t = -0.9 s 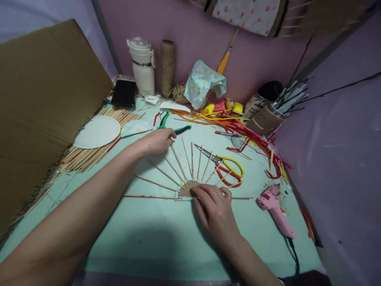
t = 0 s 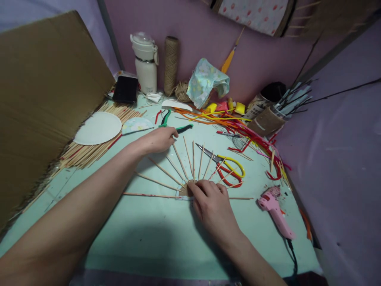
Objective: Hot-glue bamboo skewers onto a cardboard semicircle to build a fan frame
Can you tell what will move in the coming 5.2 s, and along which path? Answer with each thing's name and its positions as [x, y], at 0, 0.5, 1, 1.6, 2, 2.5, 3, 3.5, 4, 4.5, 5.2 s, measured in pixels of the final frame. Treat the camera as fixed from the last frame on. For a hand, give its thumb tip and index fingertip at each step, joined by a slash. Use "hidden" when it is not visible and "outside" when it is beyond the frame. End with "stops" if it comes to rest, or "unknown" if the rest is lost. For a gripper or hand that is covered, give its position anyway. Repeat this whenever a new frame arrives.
left hand: [171, 138]/[177, 137] [171, 139]/[177, 137] [171, 139]/[177, 137] [171, 139]/[177, 137] [165, 133]/[173, 129] [160, 124]/[167, 121] [163, 128]/[170, 125] [163, 132]/[171, 128] stops

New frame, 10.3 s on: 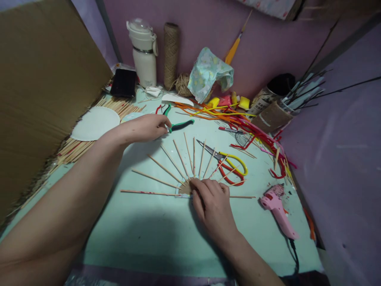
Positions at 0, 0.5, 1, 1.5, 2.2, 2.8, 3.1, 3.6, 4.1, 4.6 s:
left hand: [165, 133]/[170, 129] [164, 132]/[170, 128] [168, 127]/[175, 125] [178, 136]/[185, 136] [177, 136]/[186, 133] [170, 124]/[177, 120] [163, 119]/[171, 116] [148, 107]/[151, 100] [141, 83]/[119, 73] [140, 81]/[118, 70]

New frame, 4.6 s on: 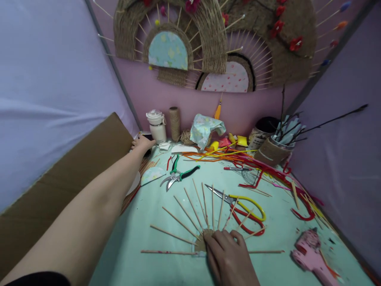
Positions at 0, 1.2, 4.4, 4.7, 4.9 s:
left hand: [157, 141]/[142, 137] [193, 182]/[195, 170] unknown

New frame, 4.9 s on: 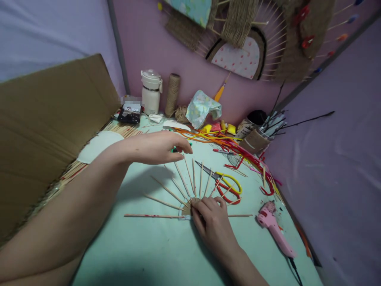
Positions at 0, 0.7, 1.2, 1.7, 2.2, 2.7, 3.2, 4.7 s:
pink hot glue gun: [274, 227] [274, 227] [274, 227] [274, 227] [274, 227] [274, 227] [274, 227] [261, 217]
left hand: [181, 153]/[189, 154] [167, 149]/[174, 150] [169, 152]/[176, 154] [179, 161]/[185, 162] [179, 161]/[185, 160] [182, 164]/[188, 168] [185, 165]/[188, 170] [184, 163]/[182, 167]
right hand: [195, 207]/[190, 207] [195, 206]/[191, 210] [195, 207]/[191, 209] [195, 206]/[192, 210] [198, 207]/[195, 204] [245, 222]/[258, 221] [295, 229]/[296, 224] [265, 228]/[246, 223]

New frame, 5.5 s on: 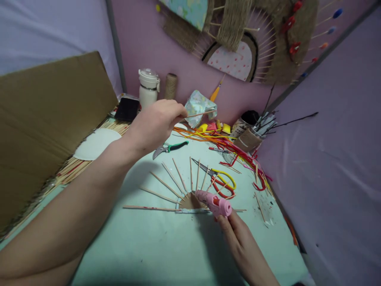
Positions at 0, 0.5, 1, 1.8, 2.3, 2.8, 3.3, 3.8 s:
left hand: [185, 115]/[186, 120] [182, 117]/[182, 121] [181, 119]/[182, 122] [179, 120]/[183, 123] stops
right hand: [217, 213]/[206, 197] [214, 211]/[205, 201] [214, 213]/[207, 210] [215, 215]/[207, 208] [214, 216]/[210, 218] [215, 217]/[208, 210] [215, 215]/[209, 213] [214, 214]/[210, 215]

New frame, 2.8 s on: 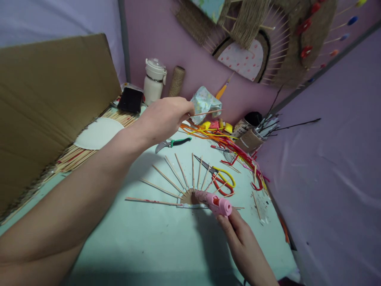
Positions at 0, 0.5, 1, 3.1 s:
left hand: [188, 114]/[192, 117] [189, 115]/[192, 118] [189, 116]/[192, 119] [187, 125]/[190, 127]
right hand: [218, 213]/[209, 206] [218, 211]/[210, 209] [216, 209]/[211, 210] [211, 206]/[204, 197]

